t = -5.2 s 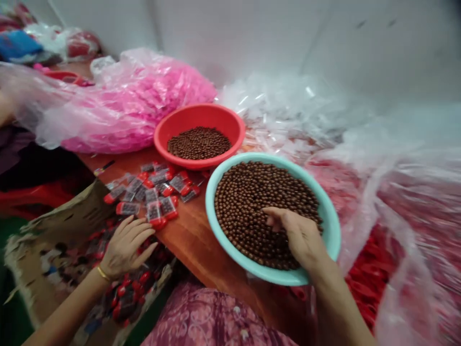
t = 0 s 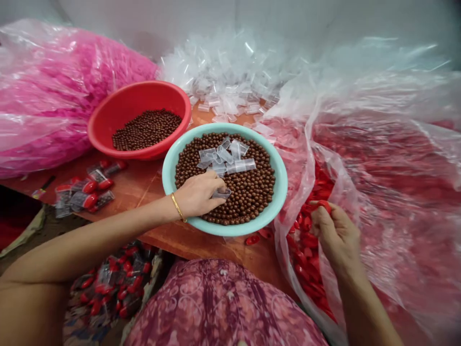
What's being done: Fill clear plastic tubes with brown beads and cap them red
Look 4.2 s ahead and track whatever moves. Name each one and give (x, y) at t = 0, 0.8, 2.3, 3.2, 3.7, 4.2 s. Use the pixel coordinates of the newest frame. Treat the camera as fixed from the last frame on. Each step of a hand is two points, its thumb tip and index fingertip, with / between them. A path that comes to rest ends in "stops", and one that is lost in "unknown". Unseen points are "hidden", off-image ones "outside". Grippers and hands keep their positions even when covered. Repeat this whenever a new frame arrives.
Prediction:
clear plastic tube: (221, 192) hidden (242, 188) hidden hidden hidden
red cap: hidden (318, 207) (254, 187) hidden hidden hidden
clear plastic tube: hidden (203, 174) (203, 174) (203, 174) (213, 178) (223, 183)
left hand: (222, 200)/(222, 195) (229, 189)/(231, 189) (248, 201)/(239, 197) unknown

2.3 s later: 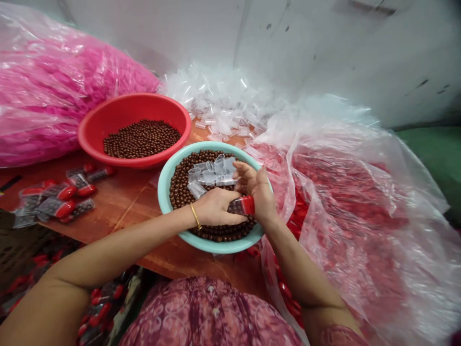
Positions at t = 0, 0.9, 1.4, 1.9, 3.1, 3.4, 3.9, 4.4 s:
clear plastic tube: (197, 189) (197, 189) (206, 194) (216, 198) (228, 190) (221, 200) (236, 187) (234, 188)
red cap: hidden hidden hidden (263, 190) (252, 181) (254, 181) (255, 180) (244, 183)
right hand: (260, 167)/(231, 166) (282, 230)/(281, 224) (280, 232)/(279, 234) (266, 197)/(258, 201) (256, 186)/(247, 178) (258, 186)/(251, 181) (258, 186)/(252, 177) (249, 194)/(242, 174)

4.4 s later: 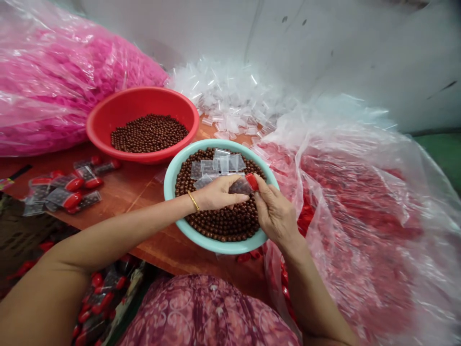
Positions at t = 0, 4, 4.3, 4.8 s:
handful of red caps: hidden (311, 198) (331, 194) (328, 181)
clear plastic tube: hidden (205, 178) (205, 178) (201, 189)
right hand: (256, 194)/(250, 174) (303, 199)/(305, 192) (300, 198)/(326, 185) (305, 177)/(306, 170)

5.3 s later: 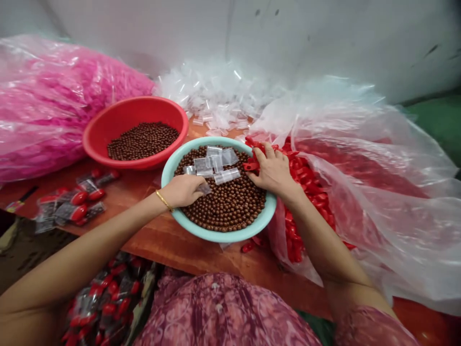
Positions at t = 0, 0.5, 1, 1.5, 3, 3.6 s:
handful of red caps: (254, 162) (246, 159) stops
clear plastic tube: (204, 187) (216, 186) (229, 184) (231, 181) (230, 189) (229, 186)
red cap: hidden hidden (262, 160) (240, 167) (230, 177) (228, 178)
left hand: (202, 192)/(204, 189) (216, 196)/(215, 195) (233, 192)/(234, 183) (235, 192)/(235, 184) (228, 195)/(225, 189) (224, 192)/(221, 188)
right hand: (250, 172)/(254, 150) (249, 171)/(247, 166) (261, 167)/(259, 158) (242, 172)/(237, 169) (234, 183)/(223, 174) (227, 186)/(219, 173)

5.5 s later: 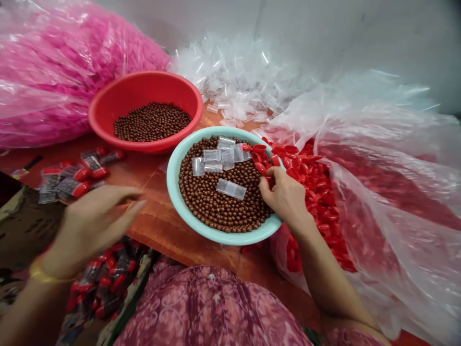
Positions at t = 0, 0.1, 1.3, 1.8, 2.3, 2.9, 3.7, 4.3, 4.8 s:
clear plastic tube: (231, 189) (231, 189) (212, 191) (232, 183) (228, 171) (226, 182) (232, 180) (232, 176) (227, 178)
red cap: (262, 169) (265, 175) (252, 136) (271, 168) (255, 209) (258, 182) (242, 173) (243, 169) (232, 172)
left hand: (142, 204)/(143, 196) (202, 192)/(204, 190) (204, 188)/(203, 194) (235, 193)/(237, 190) (232, 182)/(231, 173) (234, 185)/(232, 185) (239, 188)/(235, 184) (242, 186)/(235, 182) (240, 190)/(233, 186)
right hand: (265, 179)/(266, 175) (259, 185)/(258, 176) (251, 142)/(240, 148) (264, 176)/(259, 170) (267, 199)/(246, 199) (250, 186)/(253, 181) (243, 181)/(233, 167) (250, 177)/(240, 163) (245, 189)/(233, 169)

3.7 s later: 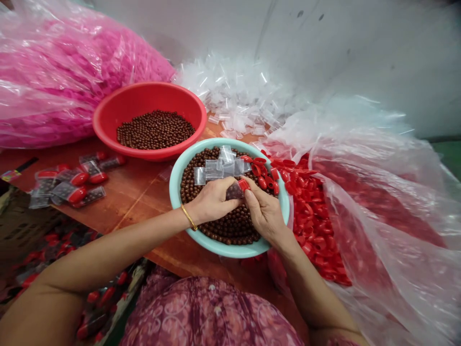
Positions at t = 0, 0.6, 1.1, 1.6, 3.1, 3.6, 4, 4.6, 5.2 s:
red cap: (244, 185) (245, 181) (235, 184) (234, 184) hidden hidden hidden hidden hidden
clear plastic tube: hidden hidden hidden hidden (214, 173) (213, 172) (219, 186) (229, 190) (240, 193)
red cap: hidden hidden hidden hidden hidden (254, 177) (261, 175) (264, 174) (274, 172)
left hand: (241, 199)/(236, 196) (244, 198)/(237, 193) (242, 201)/(235, 197) (230, 198)/(225, 197) (110, 210)/(113, 199) (205, 170)/(202, 166) (218, 197)/(215, 190) (227, 210)/(226, 213) (249, 203)/(248, 193)
right hand: (246, 193)/(236, 178) (252, 189)/(242, 176) (247, 201)/(238, 181) (240, 199)/(231, 179) (256, 178)/(258, 178) (255, 185)/(252, 179) (260, 183)/(255, 177) (263, 183)/(257, 177) (274, 179)/(266, 174)

